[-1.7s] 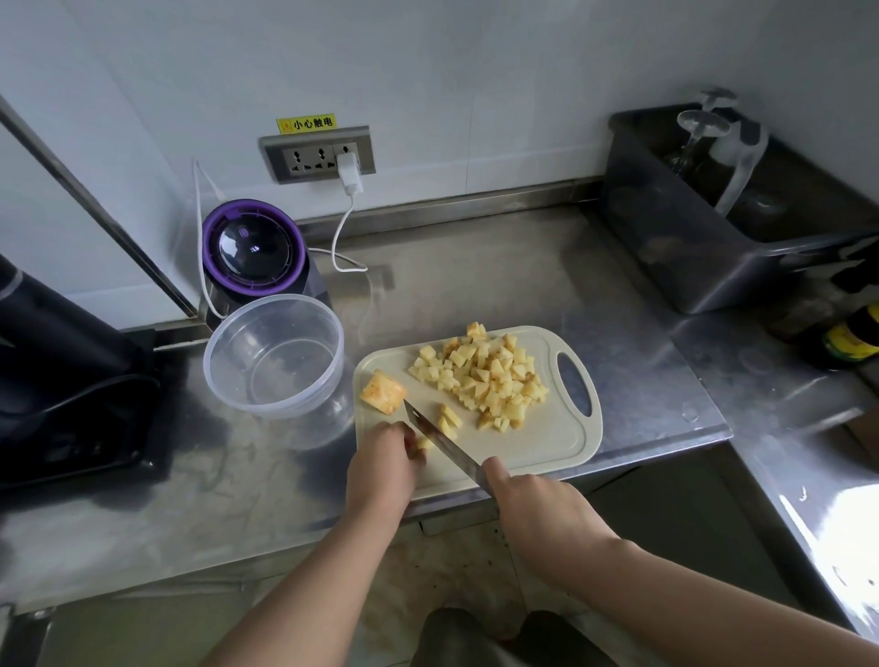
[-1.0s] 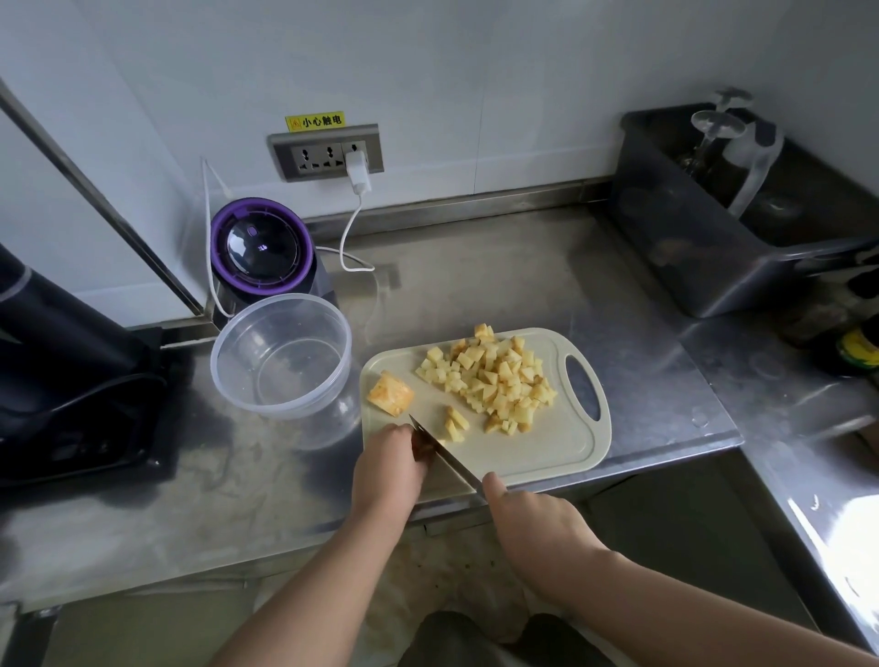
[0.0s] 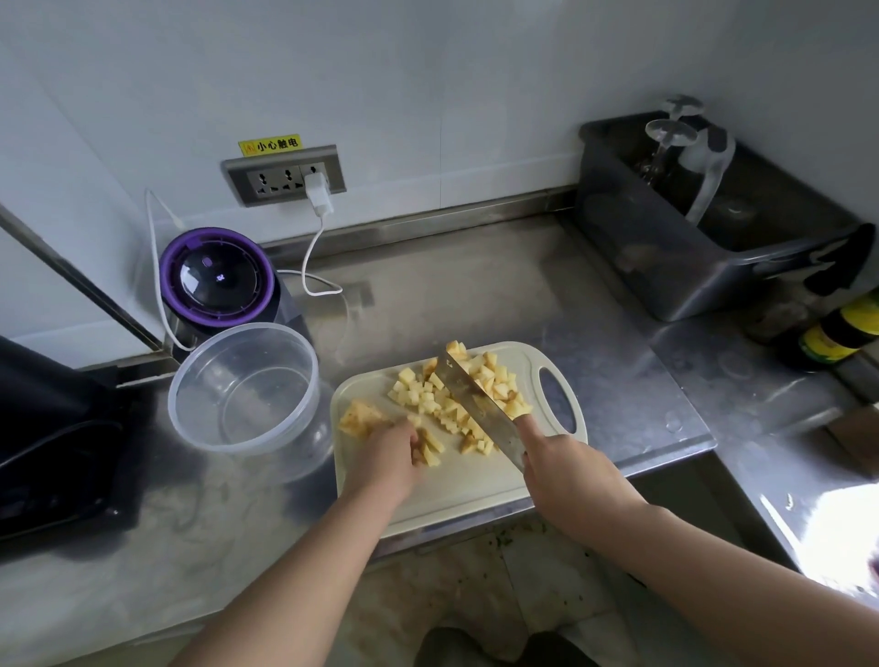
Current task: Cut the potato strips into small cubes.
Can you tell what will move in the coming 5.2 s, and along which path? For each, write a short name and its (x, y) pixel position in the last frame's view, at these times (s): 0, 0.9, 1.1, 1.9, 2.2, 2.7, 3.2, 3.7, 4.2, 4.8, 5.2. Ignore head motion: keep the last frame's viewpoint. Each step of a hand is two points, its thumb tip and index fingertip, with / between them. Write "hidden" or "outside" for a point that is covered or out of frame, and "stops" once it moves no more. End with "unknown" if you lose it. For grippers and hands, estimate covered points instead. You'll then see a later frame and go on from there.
steel kitchen knife: (483, 408) (489, 421) (478, 437) (426, 484) (436, 465) (445, 455) (429, 473) (430, 476) (472, 433) (445, 466) (449, 459)
pale yellow potato strips: (431, 447) (439, 456) (433, 479) (398, 485) (406, 463) (406, 466) (403, 467) (399, 466) (433, 436) hidden hidden
left hand: (417, 448)/(416, 434) (438, 444)/(440, 424) (432, 470)/(426, 455) (400, 486)/(394, 474) (407, 463)/(405, 451) (411, 469)/(407, 453) (406, 465)/(400, 458) (400, 465)/(394, 459) (433, 438)/(432, 425) (369, 422)/(342, 414) (359, 423)/(344, 418)
right hand: (528, 458)/(514, 411) (533, 471)/(517, 426) (534, 486)/(511, 445) (492, 539)/(459, 501) (501, 508)/(469, 474) (509, 500)/(481, 470) (494, 522)/(465, 489) (485, 528)/(460, 491) (531, 486)/(507, 445) (503, 506)/(481, 477) (504, 502)/(482, 469)

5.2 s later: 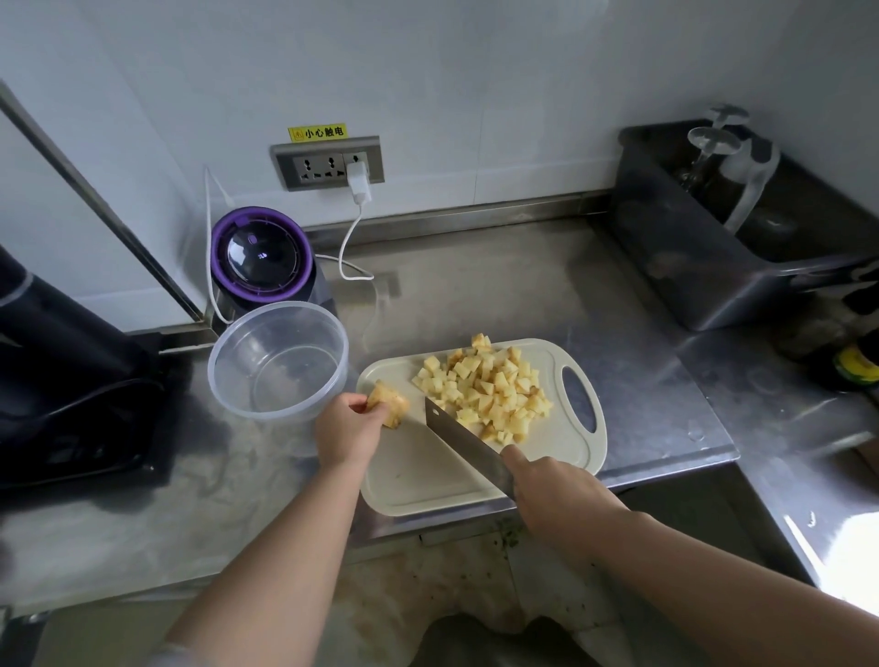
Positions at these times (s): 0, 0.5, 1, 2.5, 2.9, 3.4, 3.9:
steel kitchen knife: (470, 446) (468, 443) (445, 432) (463, 445) (457, 447) (464, 446) (459, 439)
thick potato slice: hidden hidden hidden (409, 453) (423, 448) (436, 442) (437, 446)
left hand: (384, 404)/(370, 398) (383, 405)/(373, 400) (382, 399)/(375, 398) (415, 443)/(390, 441) (425, 449)/(412, 435) (433, 442)/(433, 440) (433, 444)/(436, 448)
right hand: (522, 492)/(502, 458) (511, 484)/(498, 456) (500, 472)/(476, 435) (504, 482)/(492, 450) (502, 492)/(485, 457) (519, 497)/(492, 461) (520, 489)/(495, 454)

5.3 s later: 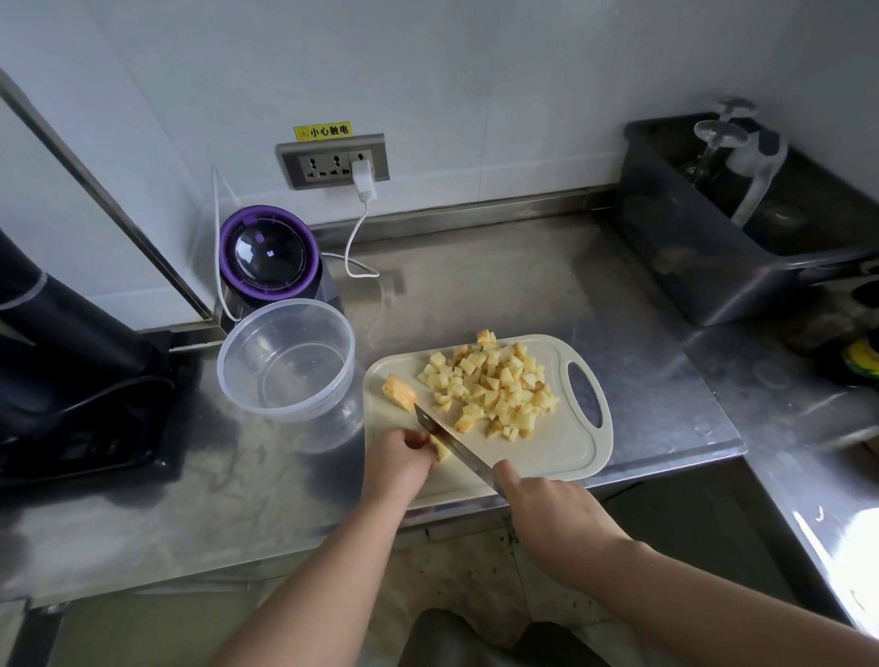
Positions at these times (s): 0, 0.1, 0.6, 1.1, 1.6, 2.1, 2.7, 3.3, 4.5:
steel kitchen knife: (459, 448) (458, 451) (457, 457) (474, 415) (465, 431) (431, 455) (430, 463) (471, 407) (515, 392)
left hand: (438, 441)/(436, 440) (437, 441)/(434, 440) (435, 441)/(431, 435) (458, 441)/(420, 422) (412, 441)/(408, 431) (403, 451)/(399, 444) (398, 448)/(394, 450) (420, 436)/(418, 419) (440, 444)/(435, 421)
right hand: (521, 499)/(493, 468) (520, 502)/(492, 471) (511, 514)/(485, 465) (528, 472)/(507, 431) (518, 482)/(498, 445) (494, 510)/(467, 471) (489, 520)/(463, 478) (519, 463)/(502, 420) (560, 442)/(548, 403)

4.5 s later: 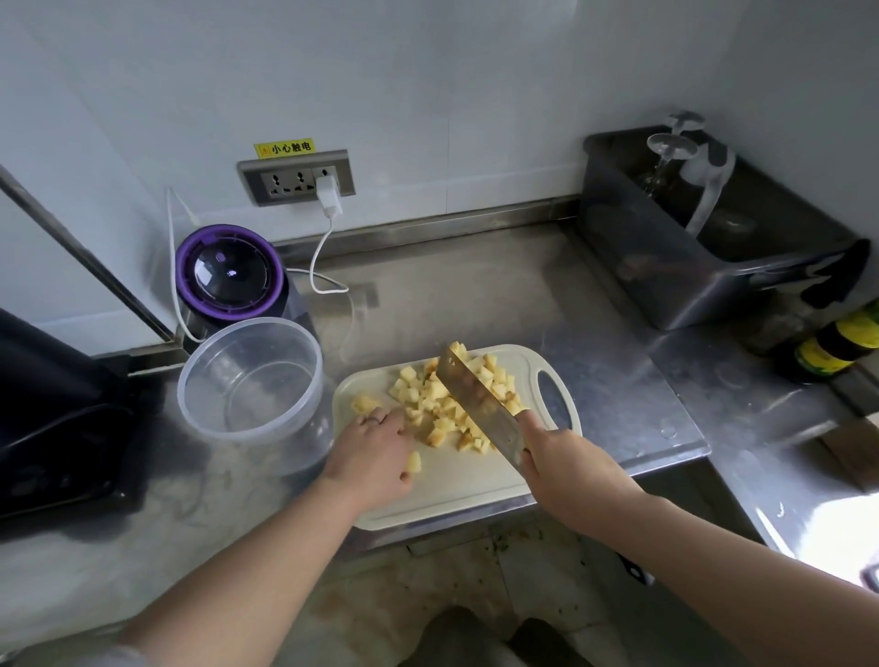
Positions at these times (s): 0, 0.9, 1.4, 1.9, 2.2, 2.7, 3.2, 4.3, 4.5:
steel kitchen knife: (482, 404) (423, 465) (435, 457) (418, 473) (418, 479) (467, 423) (461, 407) (451, 420) (452, 421)
thick potato slice: (412, 463) (404, 468) (403, 467) (398, 472) (394, 470) (418, 441) hidden hidden hidden
left hand: (411, 460)/(407, 436) (405, 466)/(398, 458) (407, 468)/(400, 455) (394, 467)/(387, 462) (396, 467)/(388, 461) (422, 437)/(416, 433) (373, 413)/(375, 370) (358, 435)/(364, 417) (355, 451)/(368, 421)
right hand: (528, 453)/(515, 414) (491, 516)/(459, 480) (496, 510)/(470, 481) (480, 522)/(454, 488) (476, 536)/(452, 491) (519, 472)/(497, 432) (514, 447)/(500, 426) (501, 464)/(486, 429) (501, 464)/(486, 429)

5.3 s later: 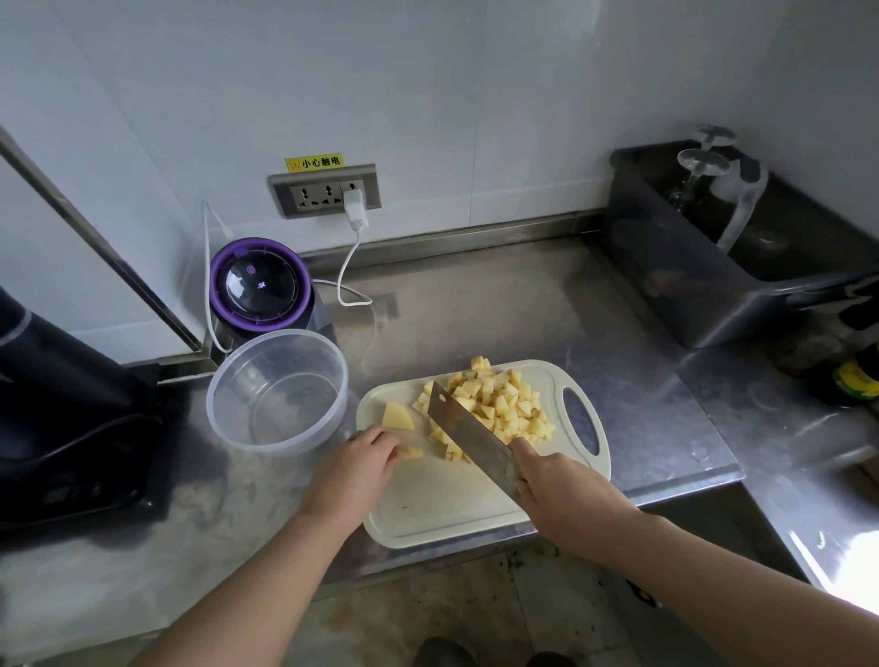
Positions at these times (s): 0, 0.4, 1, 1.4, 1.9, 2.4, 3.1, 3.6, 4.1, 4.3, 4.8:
steel kitchen knife: (475, 440) (477, 442) (455, 473) (452, 475) (445, 477) (441, 478) (441, 484) (435, 483) (439, 465) (452, 453) (428, 492)
pale yellow potato slice: (409, 451) (418, 485) (428, 481) (432, 481) (433, 479) (431, 482) (431, 484) (432, 479) (431, 484) (433, 474) (435, 474)
left hand: (396, 460)/(399, 448) (409, 472)/(411, 465) (430, 481)/(416, 462) (427, 472)/(424, 461) (428, 476)/(422, 473) (428, 476)/(422, 470) (423, 477)/(419, 476) (422, 479)/(419, 480) (436, 487)/(419, 478) (445, 480)/(411, 459) (399, 494)/(392, 481)
right hand: (517, 482)/(506, 443) (516, 485)/(507, 445) (506, 527)/(484, 485) (507, 526)/(479, 487) (510, 537)/(476, 486) (497, 539)/(471, 494) (501, 545)/(472, 500) (492, 548)/(463, 499) (491, 523)/(471, 481) (505, 516)/(488, 474) (494, 543)/(464, 506)

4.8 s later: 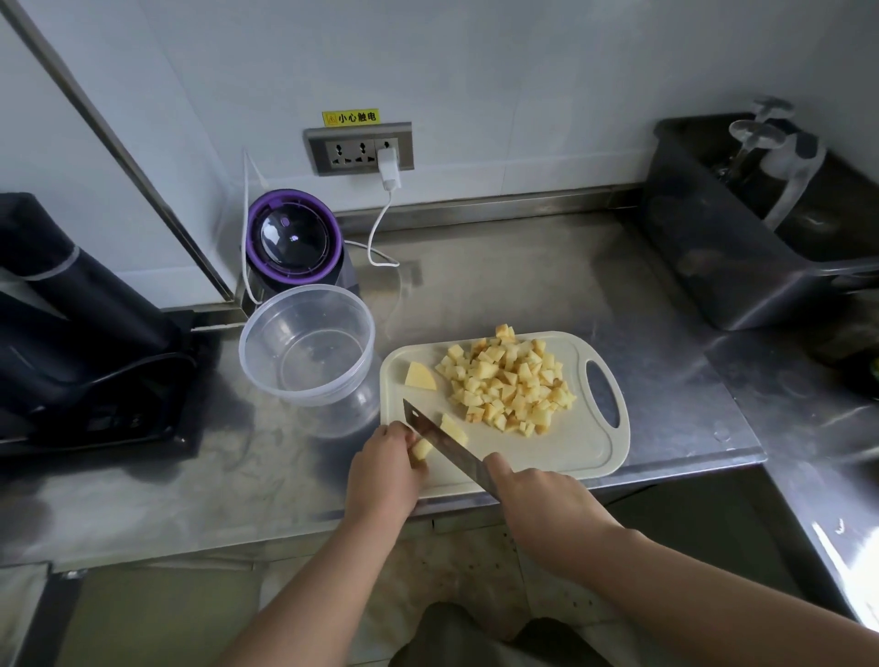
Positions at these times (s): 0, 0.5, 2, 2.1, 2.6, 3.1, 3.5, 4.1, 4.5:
steel kitchen knife: (449, 447) (441, 450) (546, 379) (540, 383) (504, 411) (469, 439) (469, 435) (454, 441) (464, 442)
pale yellow potato slice: (453, 430) (453, 430) (453, 430) (453, 430) (452, 438) (440, 439) stops
small potato strip: (420, 448) (421, 450) (473, 375) hidden hidden hidden hidden hidden hidden
left hand: (419, 449)/(413, 437) (417, 451)/(410, 441) (469, 375)/(478, 363) (451, 410)/(472, 398) (453, 437)/(455, 417) (435, 440)/(433, 425) (438, 439)/(434, 427) stops
right hand: (511, 499)/(484, 463) (503, 508)/(476, 466) (589, 426)/(581, 407) (583, 430)/(575, 407) (552, 460)/(539, 427) (527, 491)/(500, 457) (529, 483)/(502, 448) (517, 499)/(488, 452) (516, 497)/(494, 463)

